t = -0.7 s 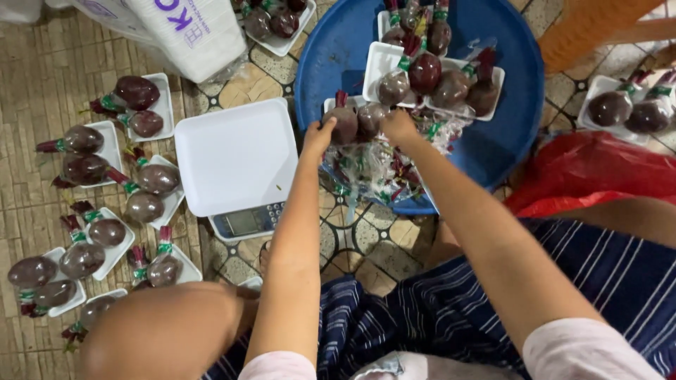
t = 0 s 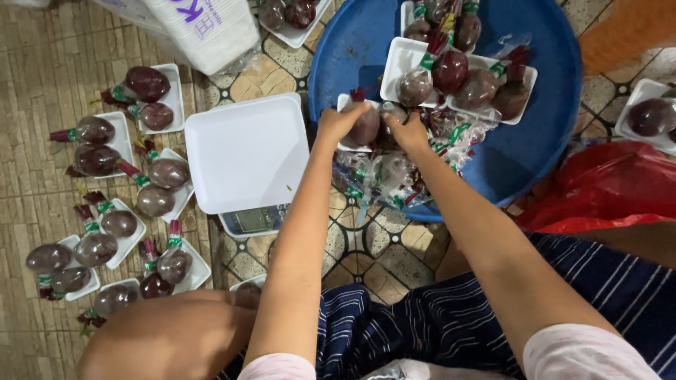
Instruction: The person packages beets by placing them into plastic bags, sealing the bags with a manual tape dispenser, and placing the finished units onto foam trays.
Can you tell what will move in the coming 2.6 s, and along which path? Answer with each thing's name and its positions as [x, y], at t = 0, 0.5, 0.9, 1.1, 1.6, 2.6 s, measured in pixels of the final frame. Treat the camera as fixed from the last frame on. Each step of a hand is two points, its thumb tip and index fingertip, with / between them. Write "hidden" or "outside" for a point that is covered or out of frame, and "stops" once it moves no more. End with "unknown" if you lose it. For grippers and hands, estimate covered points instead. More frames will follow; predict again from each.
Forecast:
white foam tray: [355, 120] [355, 104] [365, 100] [383, 104] [352, 77] [253, 164]
pair of plastic-wrapped beets: [374, 125] [370, 129] [383, 130] [400, 140] [431, 121] [401, 135]
left hand: [375, 108]/[340, 116] [392, 122]/[341, 108] [407, 139]/[351, 100] [410, 118]/[368, 104] [338, 97]/[333, 74] [271, 126]/[246, 118]
right hand: [384, 115]/[408, 116] [385, 127]/[385, 135] [390, 117]/[370, 129] [412, 112]/[383, 123] [467, 103]/[429, 92] [426, 121]/[402, 112]

